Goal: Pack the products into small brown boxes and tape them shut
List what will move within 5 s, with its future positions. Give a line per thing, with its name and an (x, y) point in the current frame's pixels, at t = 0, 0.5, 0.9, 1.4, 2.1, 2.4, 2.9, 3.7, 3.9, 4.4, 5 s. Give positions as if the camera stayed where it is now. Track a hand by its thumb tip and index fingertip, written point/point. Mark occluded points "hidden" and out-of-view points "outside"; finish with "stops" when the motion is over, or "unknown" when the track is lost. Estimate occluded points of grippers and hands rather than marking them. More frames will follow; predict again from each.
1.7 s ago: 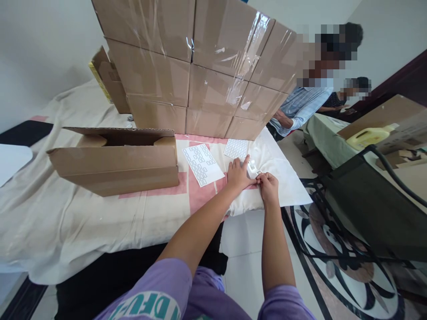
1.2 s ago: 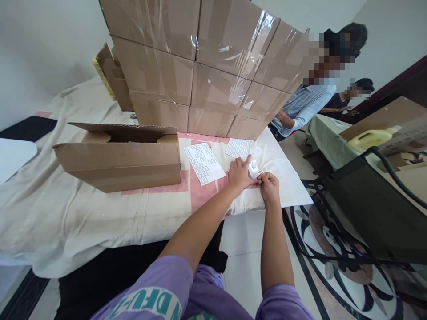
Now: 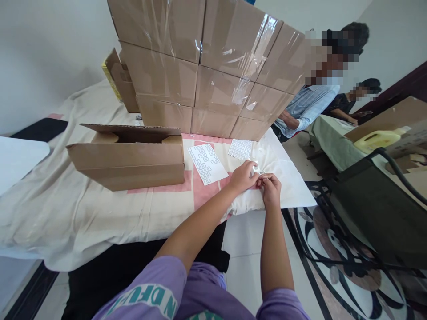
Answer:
small brown cardboard box: (132, 158) (132, 158) (132, 158) (132, 158) (141, 156) (144, 157) (145, 156) (141, 155) (140, 155) (141, 155) (144, 156)
strip of clear tape: (261, 174) (260, 176) (258, 175) (251, 166) (37, 102) (82, 123) (102, 133) (95, 138) (93, 140) (93, 140) (105, 142)
left hand: (255, 173)/(258, 167) (259, 173)/(259, 177) (258, 174)/(258, 175) (255, 167)/(256, 168) (40, 98)/(57, 97) (88, 121)/(96, 125) (104, 131)/(101, 128) (90, 132)/(75, 105) (86, 129)/(83, 112) (85, 132)/(89, 117) (99, 144)/(106, 123)
right hand: (262, 178)/(263, 180) (262, 179)/(262, 179) (259, 180)/(259, 180) (261, 181)/(256, 178) (164, 129)/(159, 122) (173, 147)/(161, 146) (179, 151)/(166, 146) stops

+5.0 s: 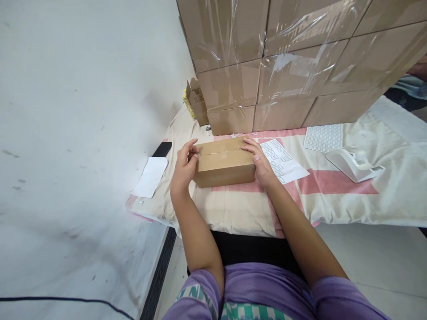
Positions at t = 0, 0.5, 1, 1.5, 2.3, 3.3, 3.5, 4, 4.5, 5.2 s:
small brown cardboard box: (224, 162) (224, 163) (222, 159) (217, 139) (217, 139) (217, 139) (217, 139) (217, 139) (224, 137) (233, 154)
partly used sheet of blue-edged labels: (284, 162) (284, 162) (284, 162) (271, 144) (273, 123) (273, 131) (271, 137) (277, 136) stops
strip of clear tape: (199, 155) (200, 154) (199, 143) (199, 143) (199, 143) (199, 143) (199, 143) (199, 143) hidden hidden
small blue-edged sticker label: hidden hidden hidden hidden hidden (254, 151) (250, 148) (260, 151) (263, 148) (256, 155)
left hand: (195, 157)/(198, 140) (199, 150)/(200, 142) (202, 144)/(202, 137) (273, 163)/(278, 162) (254, 150)/(250, 142) (258, 149)/(258, 145) (249, 147)/(250, 145) (263, 153)/(254, 143) (230, 149)/(226, 117) (227, 154)/(238, 135)
right hand: (255, 155)/(241, 149) (256, 154)/(241, 149) (265, 153)/(275, 132) (265, 161)/(272, 135) (264, 145)/(264, 140) (263, 150)/(261, 147) (268, 149)/(267, 148) (265, 150)/(263, 149) (264, 150)/(261, 147) (259, 155)/(255, 154)

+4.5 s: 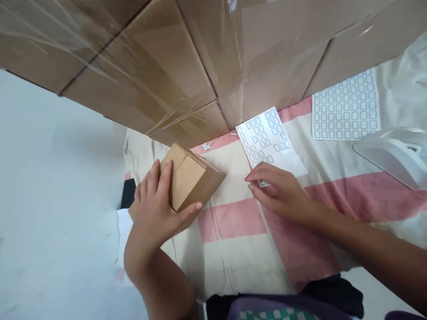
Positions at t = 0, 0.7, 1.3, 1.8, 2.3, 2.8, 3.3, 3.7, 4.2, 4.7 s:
small brown cardboard box: (183, 185) (207, 213) (206, 214) stops
small blue-edged sticker label: (251, 185) (243, 195) (241, 201) (241, 202) (243, 202) (242, 201) (246, 197) (243, 203) stops
left hand: (199, 203)/(169, 159) (193, 232)/(200, 195) (188, 237)/(194, 201) (185, 233)/(193, 203) (186, 232)/(191, 200) (188, 227)/(189, 195) stops
right hand: (254, 185)/(247, 186) (248, 192)/(241, 194) (247, 200)/(245, 206) (247, 202)/(248, 210) (246, 202)/(243, 205) (246, 203)/(248, 207) (250, 198)/(250, 204) (246, 203)/(249, 209) (246, 203)/(251, 210) (245, 205)/(252, 210)

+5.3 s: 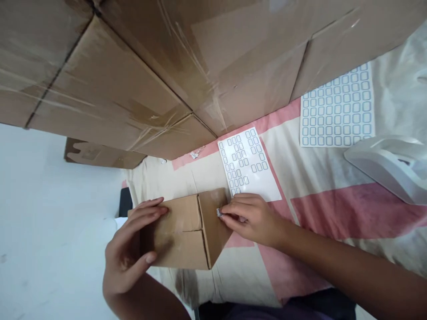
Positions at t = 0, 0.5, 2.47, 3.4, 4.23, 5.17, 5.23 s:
small brown cardboard box: (183, 231) (186, 229) outside hidden outside stops
small brown cardboard box with notched flaps: (103, 154) (103, 154) (103, 154) (98, 144) hidden (244, 202) (242, 197)
yellow snack carton: hidden hidden hidden (85, 150) (137, 283) (225, 291) (225, 291)
partly used sheet of blue-edged labels: (247, 165) (247, 165) (247, 165) (247, 165) (247, 165) (165, 226) (163, 221)
left hand: (159, 247)/(160, 217) (158, 246)/(162, 220) (129, 231)/(136, 227) (86, 159)/(90, 151) outside (183, 231)/(150, 225) (183, 224)/(150, 217)
right hand: (223, 213)/(221, 217) (222, 216)/(225, 223) outside (102, 172)/(101, 165) unknown

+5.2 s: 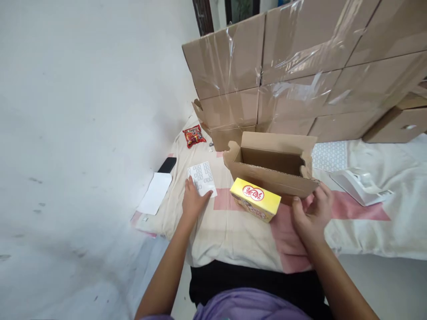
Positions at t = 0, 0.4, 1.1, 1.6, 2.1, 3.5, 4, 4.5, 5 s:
small brown cardboard box with notched flaps: (272, 167) (264, 165) (265, 165) (264, 165) (257, 168) (264, 188) (262, 181) (266, 186) (266, 185)
yellow snack carton: (255, 200) (255, 200) (255, 200) (255, 200) (405, 193) (264, 191) hidden hidden hidden
partly used sheet of blue-edged labels: (202, 180) (216, 162) (211, 159) stops
left hand: (210, 190)/(190, 176) (224, 175)/(217, 164) (227, 161)/(221, 156) (219, 162)/(221, 158) (235, 181)/(232, 183) (237, 200)/(238, 185) (236, 179)/(226, 152) (253, 189)/(254, 175) (270, 198)/(262, 176)
right hand: (296, 196)/(311, 180) (288, 196)/(302, 178) (285, 198)/(299, 179) (286, 214)/(297, 199) (353, 216)/outside unknown

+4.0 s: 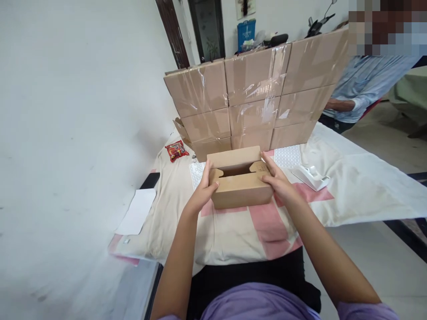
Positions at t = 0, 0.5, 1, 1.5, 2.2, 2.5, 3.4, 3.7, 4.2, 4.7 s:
small brown cardboard box with notched flaps: (239, 180) (242, 184) (243, 184) (237, 178) (233, 167) (231, 166) stops
white tape dispenser: (311, 177) (311, 177) (311, 177) (311, 177) (305, 174) (306, 172) (307, 168) (308, 170) (304, 173) (304, 172)
left hand: (218, 182)/(207, 159) (232, 188)/(232, 176) (247, 193)/(238, 176) (239, 184)/(233, 171) (234, 179)/(232, 164) stops
right hand: (260, 177)/(263, 151) (266, 172)/(263, 174) (265, 173)/(260, 175) unknown

